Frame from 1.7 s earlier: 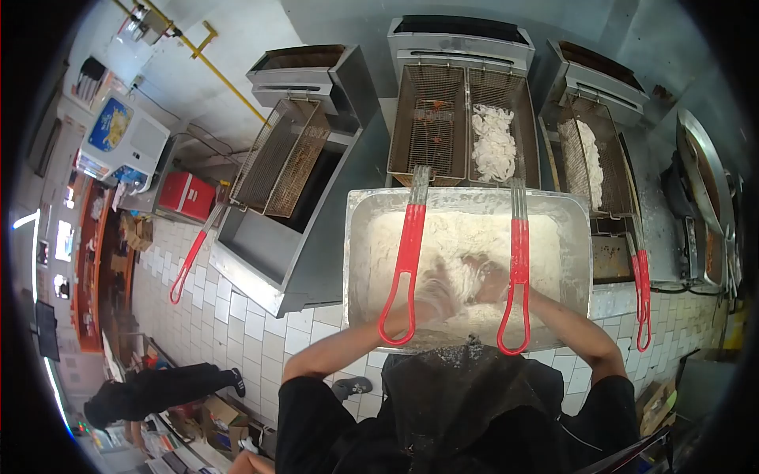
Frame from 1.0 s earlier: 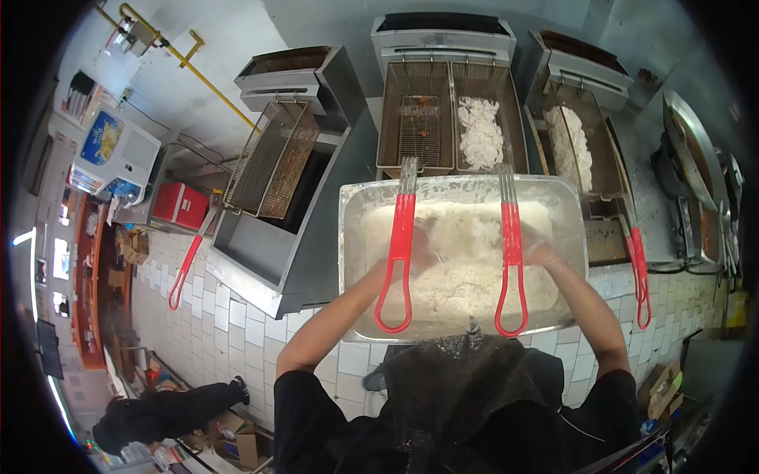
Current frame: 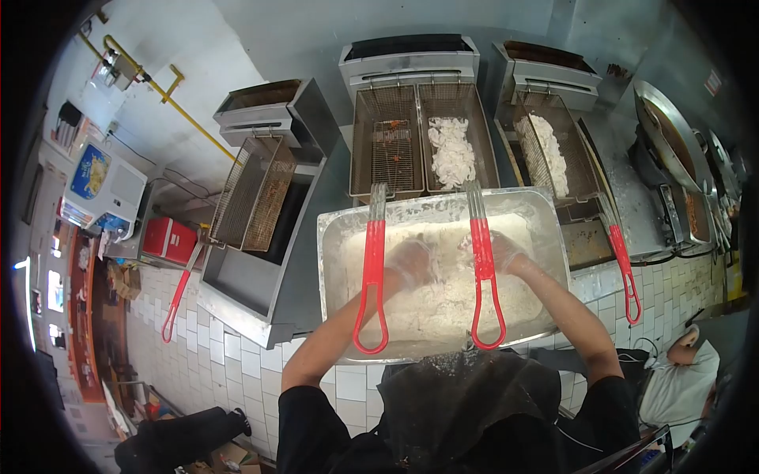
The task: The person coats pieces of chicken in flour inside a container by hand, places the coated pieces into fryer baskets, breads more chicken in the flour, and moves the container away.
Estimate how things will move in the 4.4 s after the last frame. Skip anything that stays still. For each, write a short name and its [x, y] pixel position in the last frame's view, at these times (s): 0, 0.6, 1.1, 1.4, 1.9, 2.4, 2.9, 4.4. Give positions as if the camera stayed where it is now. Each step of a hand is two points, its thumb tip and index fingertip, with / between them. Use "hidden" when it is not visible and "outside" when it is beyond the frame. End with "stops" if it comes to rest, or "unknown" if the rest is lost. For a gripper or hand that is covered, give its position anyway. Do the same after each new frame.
flour-coated chicken pieces: [465, 246] [488, 245] [507, 244] [510, 199] [510, 152] hidden hidden hidden
flour-coated chicken pieces: hidden hidden hidden hidden hidden hidden [431, 295] [511, 264]
left hand: [432, 271]/[426, 253] [434, 265]/[425, 260] [372, 259]/[368, 259] [358, 205]/[359, 206] [415, 123]/[415, 103] [386, 278]/[388, 260] [416, 297]/[431, 280] [391, 268]/[386, 266]
right hand: [471, 259]/[466, 249] [472, 265]/[474, 267] [503, 254]/[504, 249] [522, 202]/[522, 195] [514, 169]/[508, 154] [449, 283]/[445, 274] [441, 293]/[433, 288] [516, 283]/[508, 262]

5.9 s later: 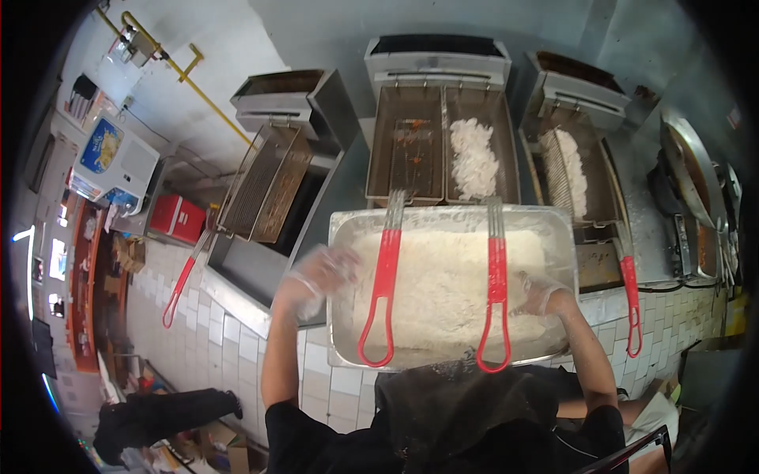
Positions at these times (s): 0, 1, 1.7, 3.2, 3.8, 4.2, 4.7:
flour-coated chicken pieces: hidden [436, 298] [445, 289] [535, 192] hidden hidden hidden
left hand: [356, 274]/[359, 265] [430, 313]/[432, 304] [412, 298]/[414, 289] [382, 202]/[382, 203] [445, 165]/[450, 149] [356, 283]/[357, 268] [458, 315]/[439, 272]
right hand: [519, 301]/[516, 284] [488, 301]/[481, 291] [486, 291]/[480, 282] [538, 194]/[543, 193] [523, 286]/[522, 278] [488, 321]/[486, 322] [534, 249]/[537, 246]

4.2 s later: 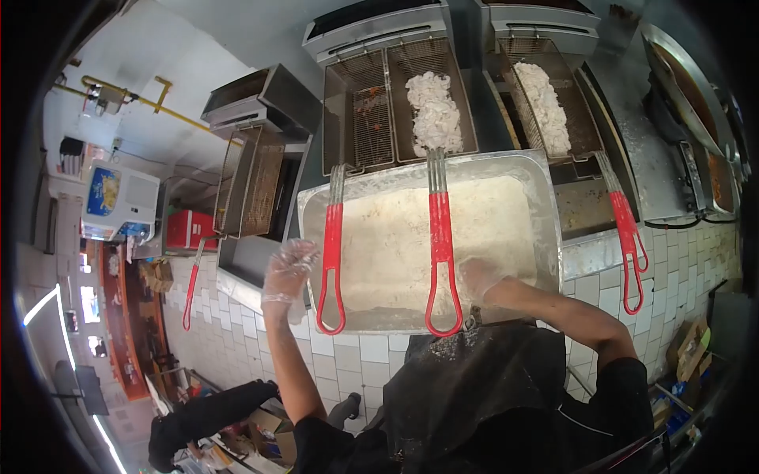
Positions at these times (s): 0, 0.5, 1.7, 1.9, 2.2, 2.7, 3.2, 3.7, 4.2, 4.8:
flour-coated chicken piece: hidden hidden hidden hidden [473, 208] [484, 203] [417, 237] [470, 214] [460, 137] hidden
left hand: [313, 260]/[312, 246] [432, 275]/[408, 234] [420, 244]/[418, 226] [426, 249]/[431, 237] [392, 242]/[393, 228] [420, 246]/[416, 231] [431, 254]/[423, 222] [394, 245]/[394, 241] [423, 223]/[390, 202] [396, 241]/[394, 208]
right hand: [467, 278]/[467, 278] [489, 198]/[495, 193] [448, 233]/[444, 227] [439, 243]/[441, 241] [484, 226]/[475, 220] [486, 204]/[489, 196] [440, 239]/[431, 228] [465, 225]/[469, 221] [467, 122]/[468, 116] [466, 210]/[464, 211]

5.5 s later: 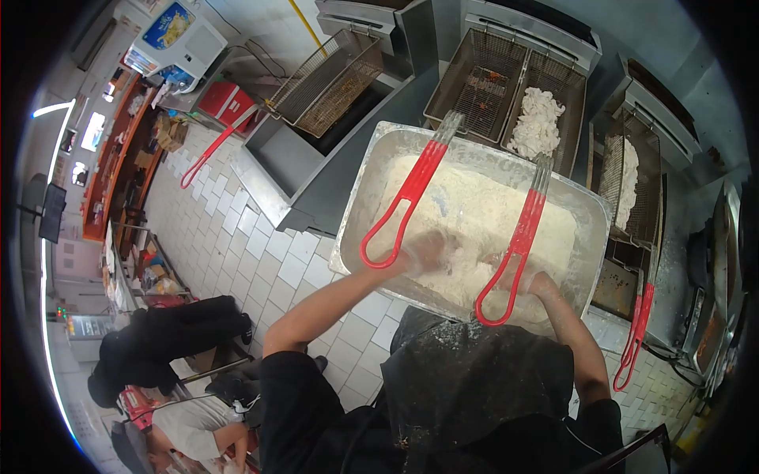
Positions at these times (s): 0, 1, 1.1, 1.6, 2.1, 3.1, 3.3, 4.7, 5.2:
left hand: [448, 266]/[458, 246] [468, 285]/[460, 271] [462, 281]/[458, 266] [423, 219]/[434, 214] [438, 231]/[447, 224] [462, 215]/[467, 214] [476, 228]/[478, 225] [438, 209]/[441, 198] [435, 196]/[429, 198]
right hand: [492, 279]/[488, 266] [488, 297]/[485, 293] [491, 285]/[488, 282] [517, 258]/[518, 243] [520, 256]/[525, 243] [506, 240]/[504, 234] [500, 240]/[499, 232] [528, 242]/[531, 239] [484, 272]/[484, 251]

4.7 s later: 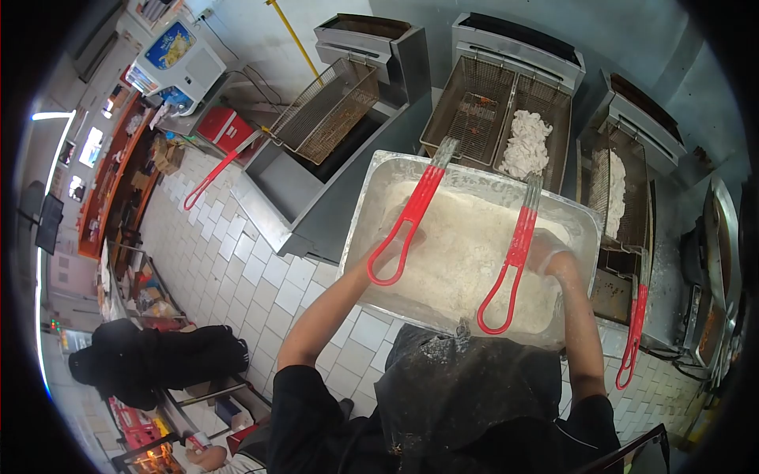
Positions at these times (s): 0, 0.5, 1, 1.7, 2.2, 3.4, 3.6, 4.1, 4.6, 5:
flour-coated chicken strip: hidden hidden [476, 247] [482, 250] [482, 251] [480, 234] [471, 236] [462, 301] [468, 258] [466, 249]
left hand: [436, 230]/[439, 220] [433, 219]/[427, 221] [475, 249]/[483, 237] [474, 247]/[480, 229] [471, 259]/[473, 224] [451, 234]/[454, 222] [444, 236]/[454, 220] [436, 302]/[452, 293] [444, 257]/[450, 247] [426, 232]/[447, 220]
right hand: [523, 257]/[525, 254] [481, 289]/[480, 270] [508, 252]/[497, 248] [516, 247]/[506, 240] [514, 242]/[502, 238] [517, 230]/[509, 220] [491, 253]/[484, 242] [482, 298]/[474, 291] [497, 254]/[487, 245] [497, 259]/[488, 249]

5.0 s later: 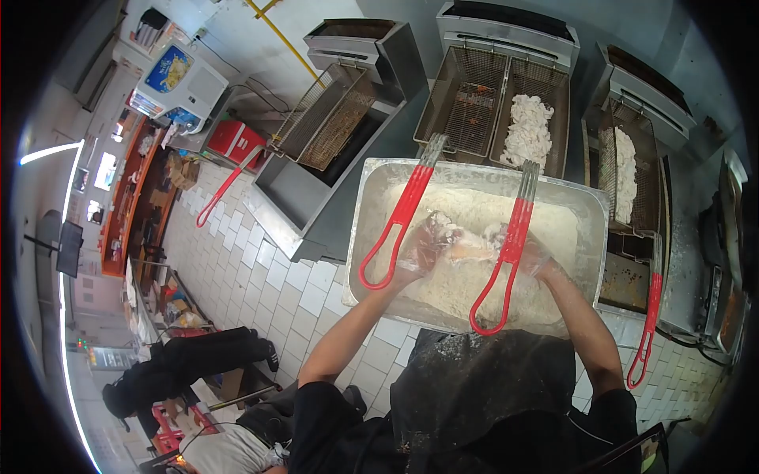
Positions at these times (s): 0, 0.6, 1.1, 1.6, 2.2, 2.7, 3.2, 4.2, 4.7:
flour-coated chicken strip: [466, 245] [488, 241] hidden hidden [485, 272] [561, 231] [574, 147] [555, 108] [543, 112]
left hand: [422, 231]/[443, 217] [486, 248]/[486, 229] [476, 241]/[476, 249] [391, 230]/[400, 223] [475, 283]/[484, 270] [413, 233]/[440, 230] [383, 153]/[379, 150] [523, 110]/[531, 115] [540, 121]/[532, 121]
right hand: [499, 253]/[490, 243] [491, 235]/[480, 230] [521, 216]/[518, 207] [544, 225]/[542, 201] [512, 281]/[507, 270] [552, 241]/[555, 239] [592, 126]/[588, 126] [560, 87]/[557, 82] [550, 114]/[550, 78]

